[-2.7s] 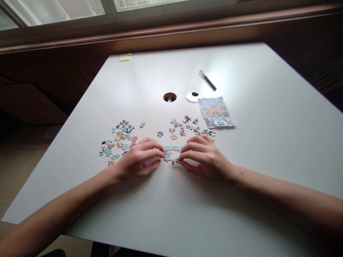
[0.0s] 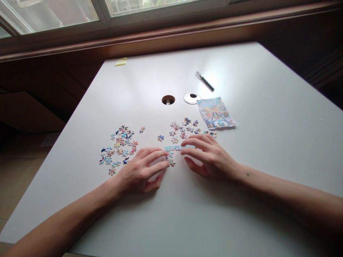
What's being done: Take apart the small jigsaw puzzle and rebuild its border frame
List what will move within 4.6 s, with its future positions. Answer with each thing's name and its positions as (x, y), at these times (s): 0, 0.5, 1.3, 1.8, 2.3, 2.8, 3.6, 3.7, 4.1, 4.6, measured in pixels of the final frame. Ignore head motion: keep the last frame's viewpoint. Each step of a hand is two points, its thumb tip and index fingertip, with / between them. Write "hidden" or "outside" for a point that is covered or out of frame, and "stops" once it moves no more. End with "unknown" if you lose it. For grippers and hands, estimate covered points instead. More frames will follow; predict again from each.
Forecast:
assembled puzzle border section: (173, 148) (175, 147) (176, 147) (175, 146) (176, 147) (183, 149) stops
black and white puzzle piece: hidden hidden hidden hidden hidden hidden hidden hidden (196, 138) (183, 157)
left hand: (159, 172)/(169, 165) (159, 169)/(166, 155) (160, 172)/(170, 163) (159, 172)/(170, 163) (157, 166)/(166, 160) (155, 153)/(162, 144) (208, 140)/(203, 143) (210, 139)/(204, 142) (197, 140)/(199, 137) (186, 162)/(183, 158)
right hand: (188, 157)/(182, 155) (196, 151)/(193, 152) (191, 160)/(180, 156) (191, 160)/(181, 156) (191, 160)/(181, 156) (191, 180)/(196, 184) (192, 185)/(194, 185) (192, 185)/(193, 185) (196, 183)/(199, 185) (189, 164)/(189, 159)

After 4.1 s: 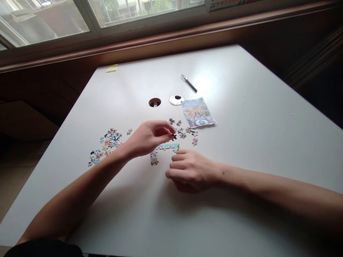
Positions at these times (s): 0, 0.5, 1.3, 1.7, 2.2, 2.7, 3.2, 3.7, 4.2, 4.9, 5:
assembled puzzle border section: (161, 147) (161, 147) (155, 148) (154, 148) (155, 148) (156, 147) (157, 144) (156, 145) (160, 144) stops
black and white puzzle piece: (174, 136) (162, 154) (156, 166) (155, 167) (155, 167) (156, 164) stops
left hand: (174, 138)/(177, 135) (162, 159)/(162, 155) (144, 173)/(153, 168) (144, 173)/(153, 169) (145, 173)/(152, 170) (145, 173)/(154, 168) (145, 174)/(155, 167) (144, 173)/(155, 166) (143, 173)/(151, 168) (134, 187)/(131, 189) (135, 186)/(132, 189)
right hand: (174, 178)/(177, 180) (167, 160)/(166, 156) (160, 166)/(158, 164) (160, 167)/(158, 165) (165, 167)/(157, 168) (169, 166)/(157, 164) (171, 158)/(158, 155) (168, 160)/(158, 158) (171, 167)/(170, 173) (173, 170)/(177, 175) (173, 171)/(176, 175)

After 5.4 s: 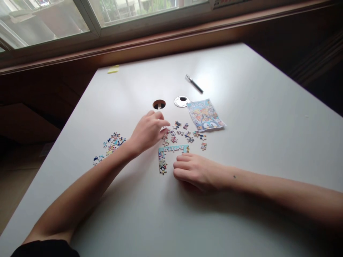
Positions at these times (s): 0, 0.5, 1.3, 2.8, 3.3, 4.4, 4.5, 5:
red patterned puzzle piece: hidden (166, 129) (169, 168) (165, 173) stops
left hand: (167, 130)/(169, 128) (166, 129)/(167, 129) (170, 174)/(168, 167) (155, 182)/(164, 179) (155, 184)/(164, 180) (150, 188)/(158, 189) (149, 193)/(154, 198) (146, 207)/(142, 201)
right hand: (182, 178)/(185, 183) (183, 179)/(186, 184) (177, 170)/(177, 171) (171, 175)/(169, 176) (175, 179)/(168, 177) (178, 193)/(185, 194) stops

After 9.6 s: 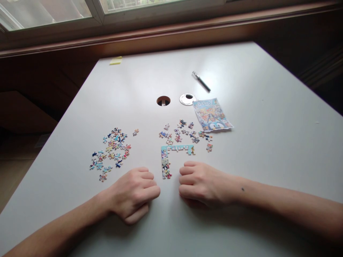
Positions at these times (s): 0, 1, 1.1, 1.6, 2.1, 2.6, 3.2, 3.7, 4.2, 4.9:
pale blue multicolored puzzle piece: hidden hidden hidden (165, 136) (148, 149) (149, 151) (149, 154) (150, 154) (150, 155) (152, 157)
left hand: (146, 205)/(144, 201) (166, 143)/(163, 144) (170, 136)/(165, 135) (164, 134)/(167, 136) (140, 148)/(144, 147) (146, 151)/(149, 150) (144, 156)/(154, 150) (147, 158)/(147, 154) (147, 157)/(149, 155) (147, 157)/(151, 157)

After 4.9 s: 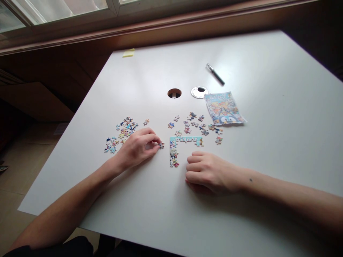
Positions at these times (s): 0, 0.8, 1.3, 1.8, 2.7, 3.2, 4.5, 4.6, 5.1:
pale blue multicolored puzzle piece: (161, 145) (162, 145) (175, 170) (174, 170) (174, 170) (174, 170) (175, 165) stops
left hand: (157, 144)/(160, 145) (158, 144)/(160, 145) (171, 169)/(172, 169) (168, 167)/(173, 164) (170, 169)/(173, 167) (170, 169)/(173, 169) (168, 164)/(175, 159) (167, 162)/(175, 159) (166, 160)/(172, 162)
right hand: (190, 180)/(199, 185) (191, 181)/(199, 185) (189, 183)/(200, 186) (189, 178)/(185, 175) (188, 177)/(179, 172) (188, 175)/(180, 172) (193, 162)/(192, 166) (193, 162)/(194, 168) (194, 164)/(197, 171)

